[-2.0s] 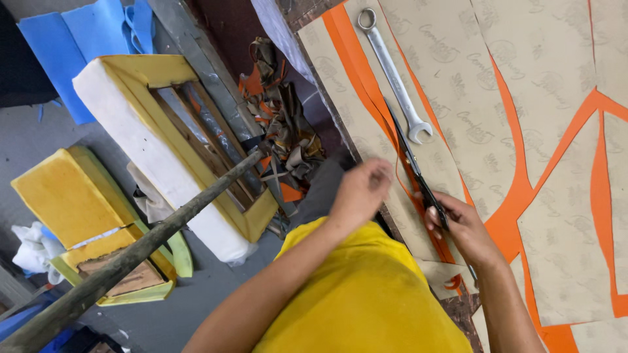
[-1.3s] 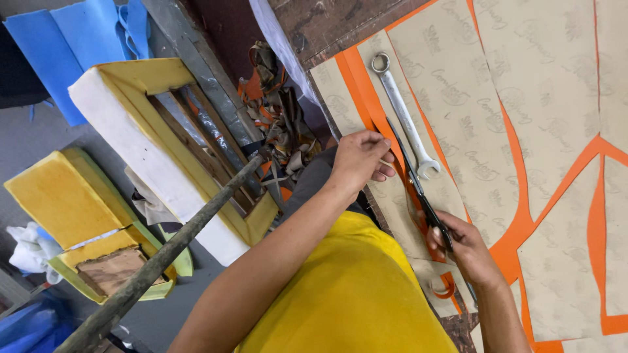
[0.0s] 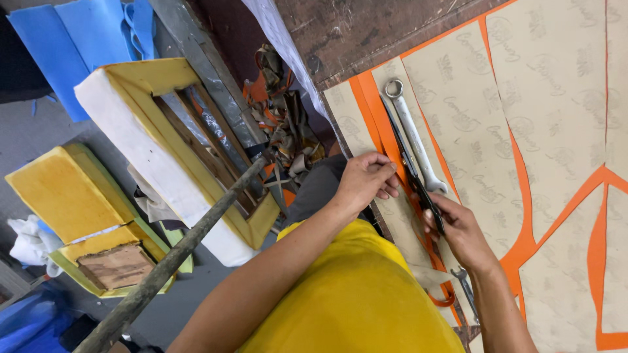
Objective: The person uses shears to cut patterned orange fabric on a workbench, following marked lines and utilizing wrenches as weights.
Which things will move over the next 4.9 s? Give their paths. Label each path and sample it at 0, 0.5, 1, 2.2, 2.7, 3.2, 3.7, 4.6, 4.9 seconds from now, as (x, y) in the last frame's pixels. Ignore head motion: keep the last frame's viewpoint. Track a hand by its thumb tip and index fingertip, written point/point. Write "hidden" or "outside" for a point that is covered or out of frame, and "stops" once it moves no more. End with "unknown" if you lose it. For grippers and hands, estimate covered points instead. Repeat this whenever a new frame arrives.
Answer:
black shears: (416, 180) (409, 167) (406, 159) (520, 311) (499, 330) (456, 339) (471, 317) (481, 312) (487, 321)
thin orange and beige fabric offcut: (409, 191) (406, 189) (408, 194) (418, 261) (346, 205) hidden hidden hidden hidden
left hand: (394, 164)/(395, 167) (392, 166)/(393, 170) (393, 170)/(394, 172) (391, 276)/(397, 271) (295, 194)/(304, 171) (477, 289)/(495, 264) (470, 280)/(490, 254) stops
right hand: (427, 212)/(417, 198) (418, 199)/(409, 188) (416, 193)/(406, 182) (506, 340)/(494, 322) outside/(472, 337) outside/(440, 350) (477, 346)/(469, 330) (487, 345)/(486, 326) outside/(483, 335)

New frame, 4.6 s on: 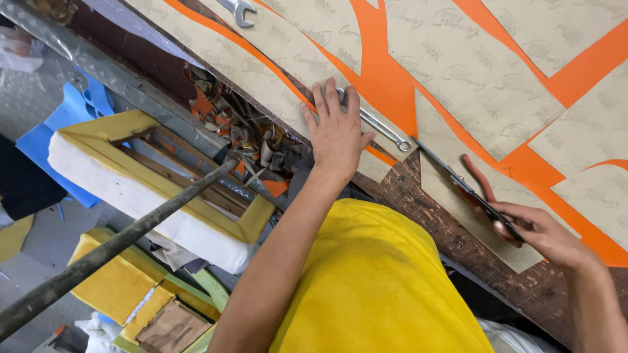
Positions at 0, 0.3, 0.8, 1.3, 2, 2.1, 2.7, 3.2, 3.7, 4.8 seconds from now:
black shears: (470, 192) (474, 194) (479, 199) (481, 203) (476, 206) (475, 205) (468, 194) (469, 188) (466, 180) (441, 159)
left hand: (372, 136)/(348, 86) (371, 137)/(346, 87) (385, 140)/(344, 84) stops
right hand: (497, 225)/(491, 206) (499, 227)/(486, 217) (504, 235)/(491, 225) (505, 241)/(488, 228) (502, 239)/(484, 228) (501, 237)/(484, 226) (493, 228)/(481, 210) (495, 223)/(486, 207) (495, 213)/(483, 196) (470, 192)/(462, 187)

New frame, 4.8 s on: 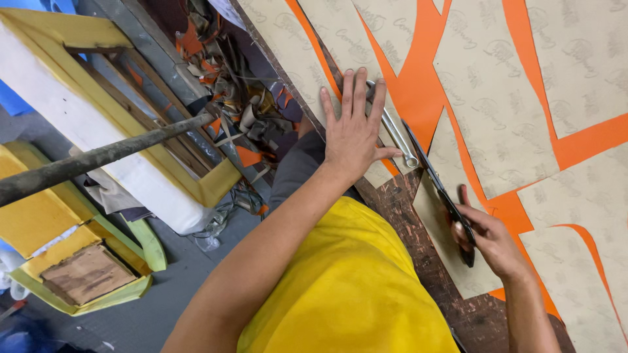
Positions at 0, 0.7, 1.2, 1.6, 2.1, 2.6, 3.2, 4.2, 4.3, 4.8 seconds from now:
black shears: (439, 186) (435, 175) (430, 167) (425, 167) (413, 149) (412, 146) (408, 132) (407, 102) (408, 102) (408, 92)
long narrow beige fabric panel: (345, 41) (345, 41) (345, 41) (345, 41) (345, 41) (334, 16) (338, 19) (339, 27) stops
left hand: (401, 156)/(378, 78) (401, 154)/(378, 77) (400, 152)/(377, 76) (399, 152)/(379, 76) (358, 92)/(356, 51) (363, 92)/(347, 38) (365, 100)/(344, 34) (367, 100)/(342, 26) (367, 96)/(342, 23) (362, 79)/(338, 22)
right hand: (455, 225)/(447, 217) (452, 213)/(444, 197) (443, 202)/(434, 188) (437, 199)/(428, 186) (425, 185)/(414, 176) (425, 183)/(413, 176) (420, 169)/(409, 161) (423, 134)/(412, 131) (425, 137)/(414, 131) (427, 124)/(415, 120)

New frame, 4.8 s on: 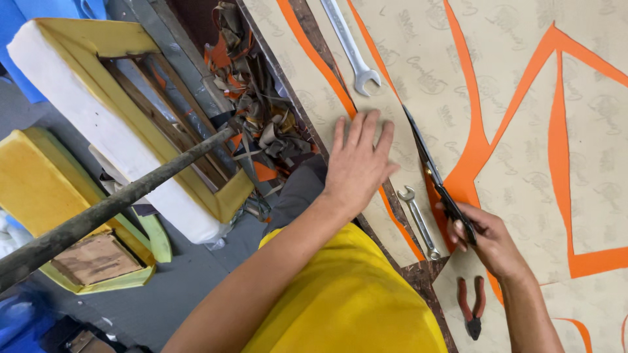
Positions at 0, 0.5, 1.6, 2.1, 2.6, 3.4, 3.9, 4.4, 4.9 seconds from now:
black shears: (438, 181) (442, 170) (429, 142) (420, 135) (408, 120) (394, 93) (383, 72) (380, 60) (374, 53)
left hand: (398, 170)/(387, 117) (382, 147)/(356, 86) (355, 78)/(322, 9) (355, 85)/(325, 18) (353, 86)/(324, 20) (353, 88)/(324, 23) (350, 87)/(325, 23) stops
right hand: (453, 221)/(440, 208) (460, 209)/(447, 197) (445, 180)/(433, 169) (437, 171)/(426, 163) (419, 155)/(410, 149) (405, 124)/(395, 122) (394, 105)/(384, 105) (389, 94)/(383, 96) (382, 85)/(377, 88)

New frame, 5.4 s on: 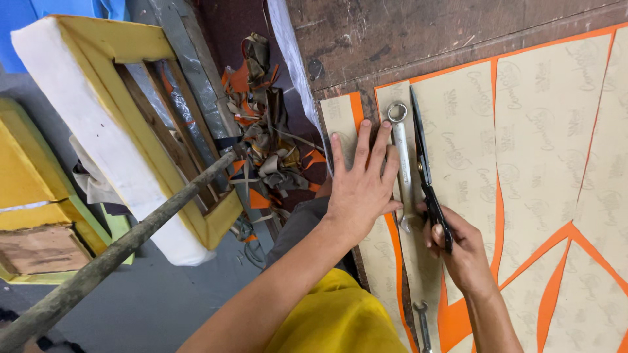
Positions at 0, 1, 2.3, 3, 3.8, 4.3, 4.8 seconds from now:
black shears: (427, 180) (457, 185) (567, 350) outside outside stops
large silver wrench: (404, 167) (404, 167) (404, 167) (395, 154) (498, 160) outside outside
small silver wrench: (424, 329) (424, 329) (424, 329) (424, 329) (424, 329) (417, 308) (471, 282)
left hand: (396, 210)/(389, 151) (399, 208)/(386, 148) (357, 230)/(393, 216) (370, 119)/(388, 122) (427, 115)/(441, 119) (373, 171)/(401, 163) (375, 167)/(395, 157)
right hand: (431, 223)/(419, 209) (451, 231)/(439, 215) (492, 323)/(511, 315) (478, 300)/(512, 303) (414, 265)/(438, 259) (390, 282)/(401, 280) (419, 238)/(425, 217)

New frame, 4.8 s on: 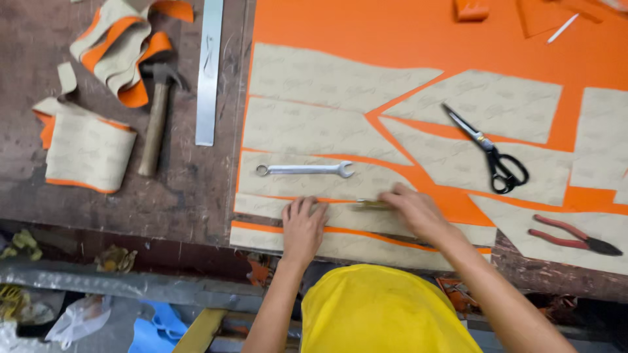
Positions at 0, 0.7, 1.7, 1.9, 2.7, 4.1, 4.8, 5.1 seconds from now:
black shears: (487, 147) (487, 147) (487, 147) (487, 147) (487, 147) (466, 163) stops
small silver wrench: (391, 205) (353, 199) stops
long narrow beige fabric panel: (358, 218) (358, 218) (353, 185) (327, 194) (366, 227) (341, 224) (346, 230) (346, 230)
large orange fabric sheet with beige patterns: (456, 123) (456, 123) (456, 123) (456, 123) (456, 123) (456, 123) (414, 147) (405, 146)
left hand: (325, 216)/(325, 201) (230, 133)/(222, 116) (350, 147)/(356, 122) (380, 181)/(392, 161) (348, 229)/(341, 209) (302, 221)/(287, 202) (232, 183)/(222, 176) (235, 183)/(227, 177)
right hand: (398, 208)/(382, 198) (416, 183)/(416, 174) (439, 178)/(439, 170) (462, 156)/(463, 152) (456, 220)/(453, 207) (473, 198)/(482, 185) (402, 210)/(404, 196) (368, 191)/(373, 181)

